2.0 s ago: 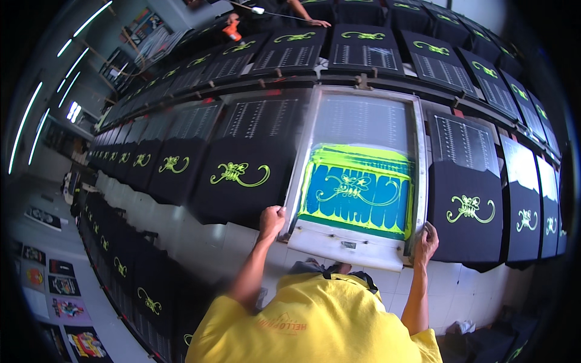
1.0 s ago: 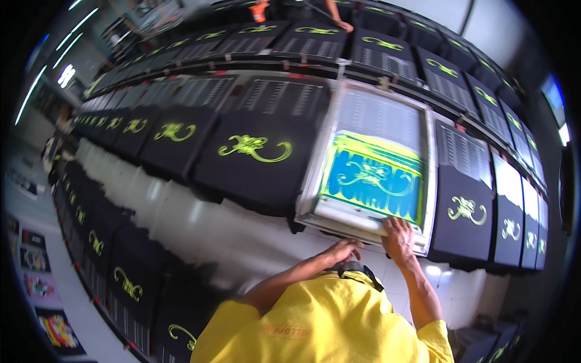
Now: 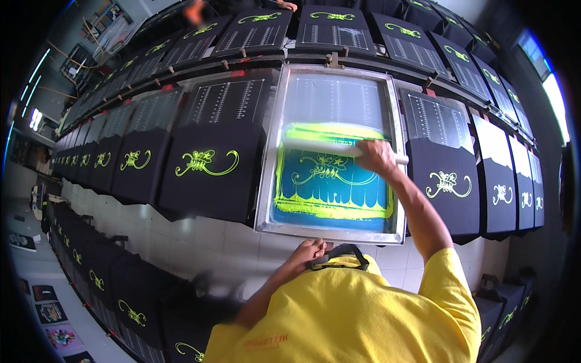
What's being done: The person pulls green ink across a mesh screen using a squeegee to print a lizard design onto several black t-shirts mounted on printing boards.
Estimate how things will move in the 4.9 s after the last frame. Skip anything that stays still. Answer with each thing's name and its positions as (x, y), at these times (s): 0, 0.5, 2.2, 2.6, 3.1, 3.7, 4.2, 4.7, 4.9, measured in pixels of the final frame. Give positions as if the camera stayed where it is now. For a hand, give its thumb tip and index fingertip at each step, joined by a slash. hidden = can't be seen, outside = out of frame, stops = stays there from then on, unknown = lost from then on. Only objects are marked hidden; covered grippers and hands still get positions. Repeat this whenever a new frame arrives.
wide metal-handled squeegee: (343, 149) (339, 182) (336, 207) (335, 209) (338, 163) (335, 212) (336, 189) (340, 143) (341, 152)
left hand: (322, 237)/(324, 249) (323, 237)/(326, 247) (284, 215)/(291, 196) (281, 210)/(289, 198) (285, 161)/(294, 152) (279, 208)/(288, 197) (283, 186)/(291, 177) (289, 140)/(292, 138) (284, 148)/(291, 144)
right hand: (360, 156)/(360, 150) (362, 190)/(357, 180) (363, 216)/(359, 199) (383, 223)/(383, 210) (383, 178)/(383, 169) (384, 224)/(383, 213) (382, 206)/(383, 192) (390, 155)/(388, 150) (394, 164)/(393, 158)

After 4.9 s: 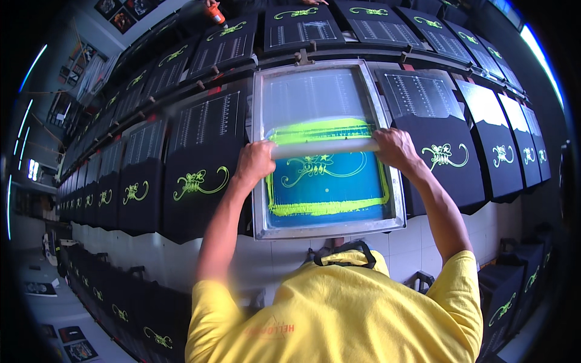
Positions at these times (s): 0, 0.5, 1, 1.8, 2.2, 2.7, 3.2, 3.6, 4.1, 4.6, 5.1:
aluminum-framed mesh printing screen: (321, 143) (321, 143) (321, 143) (322, 142) (325, 143) (398, 139) (441, 141) (438, 138) stops
wide metal-handled squeegee: (323, 147) (330, 220) (330, 225) (329, 225) (329, 225) (401, 224) (444, 214) (441, 206) stops
left hand: (268, 155)/(273, 150) (277, 230)/(283, 216) (286, 239)/(275, 214) (252, 204)/(250, 211) (247, 202)/(250, 210) (313, 204)/(312, 207) (382, 197)/(377, 202) (381, 190)/(376, 196) (377, 192)/(373, 197) (376, 193)/(371, 198) (374, 193)/(369, 201)
right hand: (381, 148)/(378, 142) (376, 229)/(375, 210) (384, 222)/(388, 206) (401, 191)/(398, 191) (403, 191)/(401, 188) (457, 187)/(454, 185) (483, 184)/(481, 182) (480, 178)/(478, 176) stops

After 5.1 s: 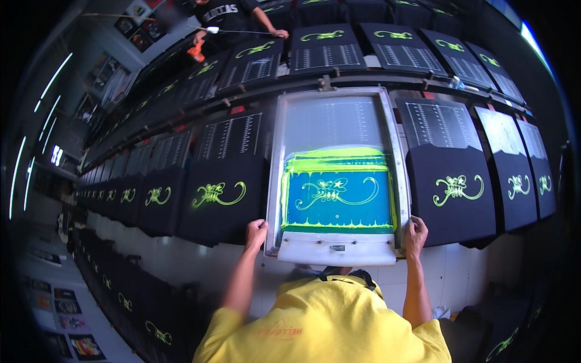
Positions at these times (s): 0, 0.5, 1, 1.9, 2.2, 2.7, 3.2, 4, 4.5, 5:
wide metal-handled squeegee: (337, 248) (332, 247) (339, 237) (337, 175) (339, 168) (341, 229) (337, 226) (341, 231) (339, 174) (339, 237)
left hand: (266, 221)/(263, 228) (277, 240)/(282, 243) (341, 261)/(351, 264) (335, 260)/(338, 270) (335, 259)/(338, 269) (335, 261)/(339, 270) (294, 232)/(296, 224) (289, 234)/(296, 224) (290, 178)/(297, 172) (285, 239)/(292, 231)
right hand: (411, 220)/(410, 217) (370, 253)/(369, 235) (366, 248)/(362, 233) (357, 177)/(354, 169) (361, 170)/(356, 161) (363, 238)/(361, 223) (384, 228)/(375, 211) (392, 236)/(390, 226) (387, 176)/(385, 171) (389, 243)/(387, 232)

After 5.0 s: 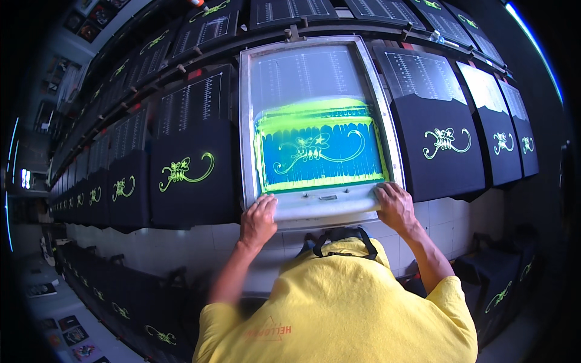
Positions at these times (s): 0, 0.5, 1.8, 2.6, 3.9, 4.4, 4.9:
aluminum-framed mesh printing screen: (314, 126) (314, 126) (314, 126) (315, 125) (374, 122) (440, 127) (439, 122)
wide metal-handled squeegee: (327, 201) (317, 148) (326, 212) (321, 213) (378, 211) (445, 203) (445, 193)
left hand: (268, 210)/(274, 200) (263, 156)/(269, 148) (279, 231)/(279, 210) (240, 196)/(238, 202) (285, 197)/(290, 199) (382, 189)/(376, 195) (386, 179)/(380, 185)
right hand: (382, 202)/(378, 190) (373, 152)/(370, 141) (367, 228)/(374, 203) (396, 180)/(395, 172) (443, 173)/(441, 167) (485, 174)/(483, 168) (483, 166)/(480, 161)

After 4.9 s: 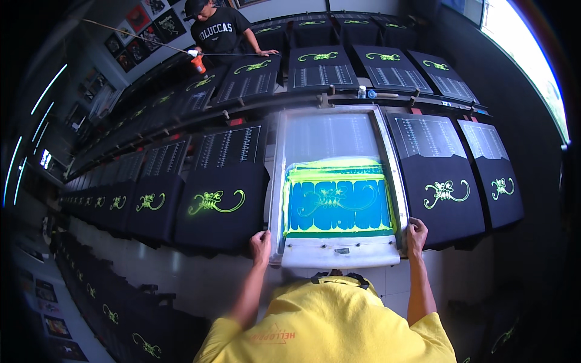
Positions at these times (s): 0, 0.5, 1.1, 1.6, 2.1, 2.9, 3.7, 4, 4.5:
wide metal-handled squeegee: (340, 251) (337, 250) (336, 252) (339, 250) (333, 245) (337, 207) (339, 174) (340, 211) (335, 231)
left hand: (268, 230)/(267, 236) (267, 230)/(265, 233) (267, 231)/(265, 234) (269, 231)/(265, 229) (328, 270)/(333, 272) (332, 260)/(341, 267) (329, 263)/(333, 271) (329, 263)/(334, 271) (300, 242)/(301, 223)
right hand: (410, 224)/(408, 219) (408, 224)/(406, 219) (404, 222)/(403, 219) (399, 224)/(400, 215) (372, 255)/(358, 238) (360, 215)/(356, 203) (356, 178)/(354, 168) (359, 219)/(356, 208) (358, 237)/(354, 220)

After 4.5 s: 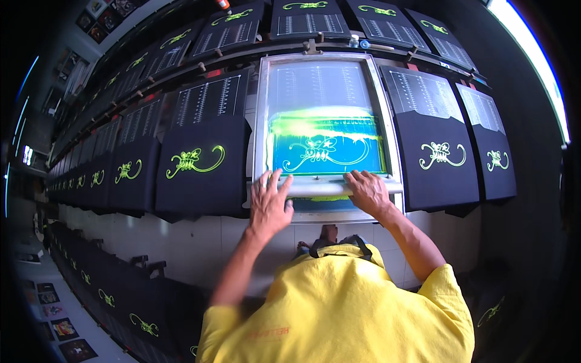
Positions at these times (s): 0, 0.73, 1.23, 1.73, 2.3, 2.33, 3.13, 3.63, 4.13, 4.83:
wide metal-handled squeegee: (327, 187) (330, 186) (326, 159) (327, 158) (329, 189) (329, 185) (328, 168) (325, 211) stops
left hand: (287, 201)/(288, 178) (274, 191)/(281, 181) (273, 162)/(281, 153) (268, 161)/(277, 150) (274, 193)/(281, 183) (274, 187)/(281, 178) (270, 171)/(278, 162) (274, 221)/(281, 207) (258, 201)/(250, 190) (250, 184)/(250, 198)
right hand: (351, 194)/(347, 175) (383, 191)/(382, 182) (377, 166)/(376, 157) (381, 163)/(377, 152) (382, 193)/(378, 181) (382, 188)/(377, 176) (383, 172)/(381, 164) (367, 230)/(373, 208) (396, 193)/(401, 181) (398, 180)/(397, 177)

